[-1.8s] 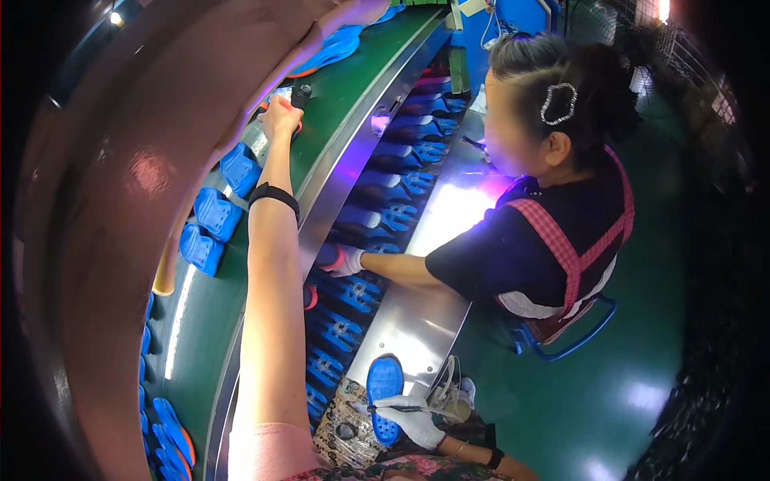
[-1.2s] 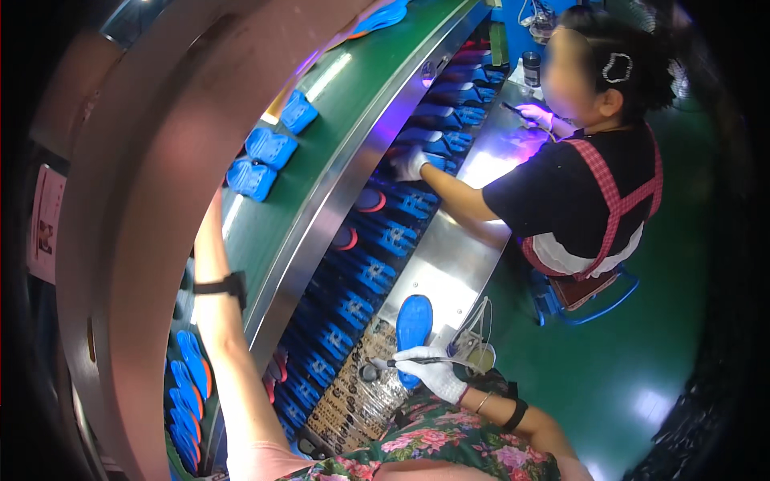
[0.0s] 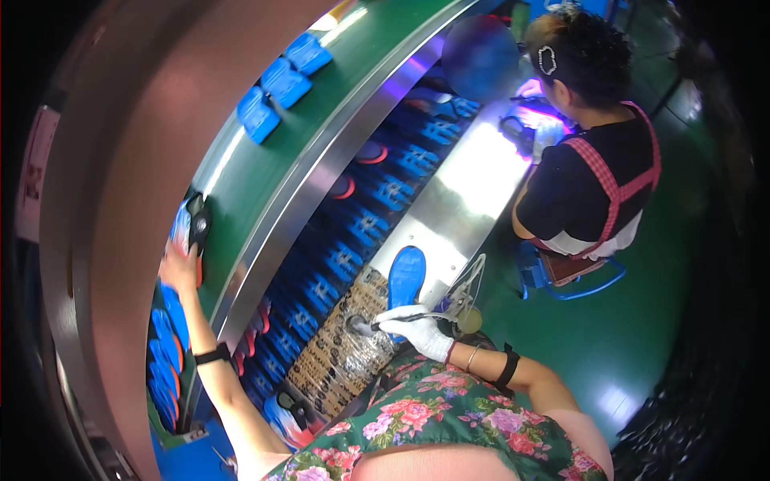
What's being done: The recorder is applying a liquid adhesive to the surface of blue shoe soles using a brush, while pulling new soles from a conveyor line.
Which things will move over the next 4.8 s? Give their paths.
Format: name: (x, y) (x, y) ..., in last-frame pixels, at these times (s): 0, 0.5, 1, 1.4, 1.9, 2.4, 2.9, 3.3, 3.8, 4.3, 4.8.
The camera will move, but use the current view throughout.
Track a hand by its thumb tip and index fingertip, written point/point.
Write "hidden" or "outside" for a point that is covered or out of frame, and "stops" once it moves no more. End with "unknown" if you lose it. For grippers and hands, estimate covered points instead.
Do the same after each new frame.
orange, white and black sneaker: (189, 238) (183, 258) stops
glue brush with feed tube: (399, 319) (391, 320) (396, 314) (396, 319) (392, 322) (410, 308) (350, 354) (335, 332) (331, 355) (342, 362) (348, 365)
blue sole with orange edge: (257, 115) (257, 115) (323, 50) (250, 109) (231, 303) (312, 357) (357, 360) (354, 358) (343, 355) (342, 350) (331, 358)
left hand: (194, 247)/(166, 233) (289, 108)/(280, 86) (364, 56)/(342, 39) (229, 127)/(227, 117) (258, 317)/(225, 305) (321, 350)/(333, 321) (328, 364)/(350, 326) (328, 354)/(358, 314) (313, 360)/(338, 317) (312, 358)/(345, 318) (296, 367)/(336, 326)
right hand: (385, 327)/(380, 322) (381, 324)/(377, 320) (389, 317)/(386, 312) (386, 324)/(382, 317) (400, 320)/(395, 313) (416, 307)/(407, 297) (363, 358)/(352, 345) (352, 345)/(331, 344) (347, 360)/(332, 359) (362, 376)/(345, 379) (370, 374)/(356, 372)

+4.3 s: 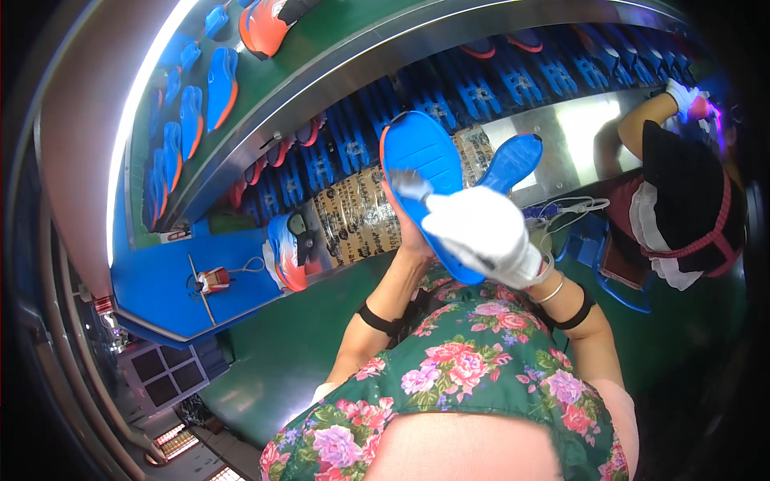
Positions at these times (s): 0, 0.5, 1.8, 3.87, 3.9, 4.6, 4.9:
glue brush with feed tube: (439, 202) (448, 209) (441, 253) (492, 150) (494, 149) (471, 186) (476, 203)
blue sole with orange edge: (431, 192) (413, 193) (432, 169) (462, 173) (463, 169) (434, 133) (436, 128)
left hand: (377, 187)/(432, 166) (353, 187)/(424, 166) (366, 128)/(458, 140) (424, 178)/(473, 167) (424, 178)/(472, 167) (398, 146)/(476, 129) (397, 139)/(480, 121)
right hand: (449, 233)/(433, 224) (465, 235)/(457, 222) (457, 275)/(446, 263) (499, 189)/(497, 171) (502, 184)/(501, 167) (482, 219)/(474, 206) (486, 229)/(483, 217)

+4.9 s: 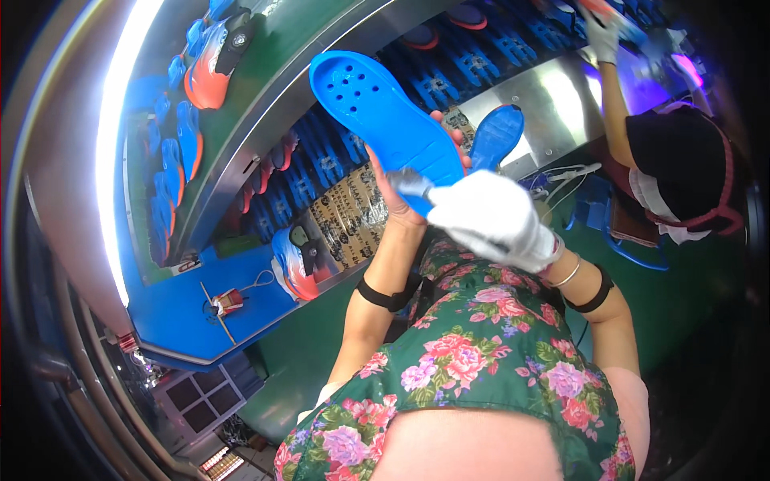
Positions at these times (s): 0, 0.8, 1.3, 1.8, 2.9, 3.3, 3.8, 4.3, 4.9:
glue brush with feed tube: (436, 195) (433, 236) (447, 202) (445, 231) (499, 75) (464, 169) (453, 196) (519, 196) (509, 192)
blue sole with orange edge: (391, 127) (410, 118) (450, 125) (463, 131) (462, 139) (452, 127) (460, 125) (402, 115) outside
left hand: (357, 146)/(435, 111) (359, 134)/(434, 113) (392, 120)/(458, 127) (398, 116)/(463, 130) (415, 137)/(480, 133) (389, 127)/(450, 120) (402, 113)/(465, 121) (348, 136)/(424, 103) (310, 5)/outside
right hand: (452, 219)/(443, 208) (452, 248)/(445, 242) (466, 231)/(456, 221) (470, 244)/(456, 236) (509, 115)/(497, 97) (488, 194)/(475, 183) (486, 231)/(468, 223) (535, 209)/(533, 190) (511, 195)/(508, 181)

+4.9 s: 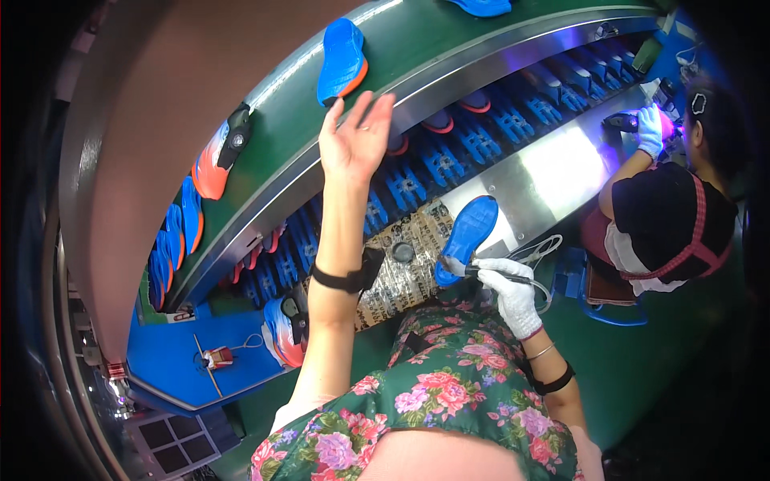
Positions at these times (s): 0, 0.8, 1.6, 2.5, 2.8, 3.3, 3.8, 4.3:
glue brush with feed tube: (481, 272) (478, 272) (475, 263) (448, 251) (432, 261) (425, 266) (418, 297) (428, 298)
blue sole with orange edge: (481, 5) (481, 5) (405, 47) (439, 271) (442, 272) (422, 279) (408, 266) (394, 260)
left hand: (324, 101)/(364, 94) (470, 43)/outside (386, 80)/(381, 50) (383, 261)/(434, 236) (396, 264)/(449, 239) (372, 269)/(427, 238) (351, 260)/(418, 236) (340, 258)/(418, 253)
right hand: (483, 275)/(480, 263) (476, 275)/(472, 266) (472, 264)/(469, 255) (458, 267)/(455, 251) (449, 288)/(439, 276) (443, 284)/(435, 275) (431, 321)/(419, 314) (442, 316)/(437, 305)

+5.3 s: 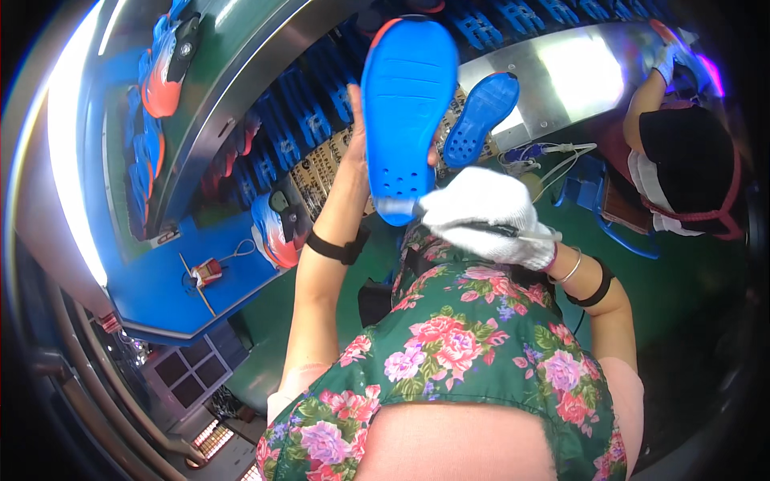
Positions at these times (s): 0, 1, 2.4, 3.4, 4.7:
glue brush with feed tube: (426, 210) (453, 148) (506, 173) (443, 138) (430, 183)
blue sole with orange edge: (404, 118) (399, 142) (463, 143) (457, 156) (392, 92)
left hand: (332, 90)/(432, 89) (371, 130)/(412, 124) (429, 142)/(482, 133) (433, 165)/(468, 152) (362, 120)/(447, 84)
right hand: (445, 229)/(434, 218) (455, 163)/(455, 147) (504, 189)/(508, 174) (463, 162)/(448, 151) (444, 213)/(431, 200)

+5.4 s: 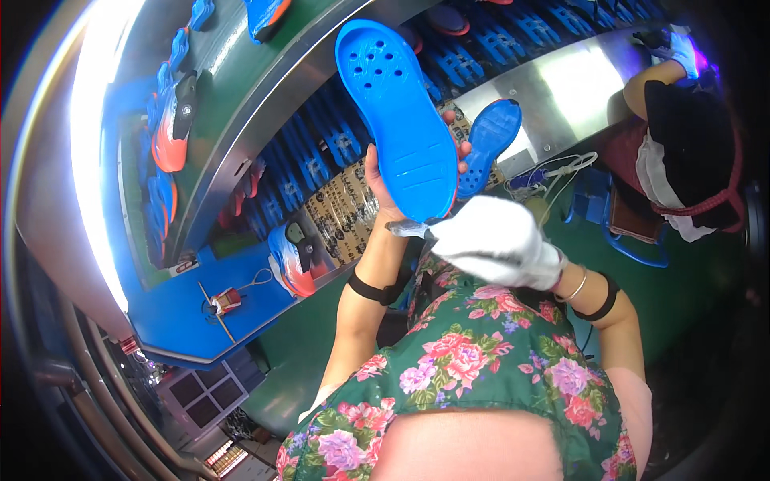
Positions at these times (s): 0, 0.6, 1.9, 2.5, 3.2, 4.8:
glue brush with feed tube: (436, 234) (442, 217) (456, 226) (470, 208) (512, 207) (511, 197)
blue sole with orange edge: (399, 120) (429, 117) (452, 110) (452, 139) (396, 79) outside
left hand: (357, 146)/(438, 113) (368, 126)/(460, 117) (402, 111)/(484, 118) (412, 142)/(480, 140) (327, 103)/(427, 66) outside
right hand: (455, 254)/(443, 244) (463, 247)/(438, 236) (468, 235)/(465, 223) (474, 237)/(465, 230) (523, 216)/(514, 198) (504, 199)/(500, 188)

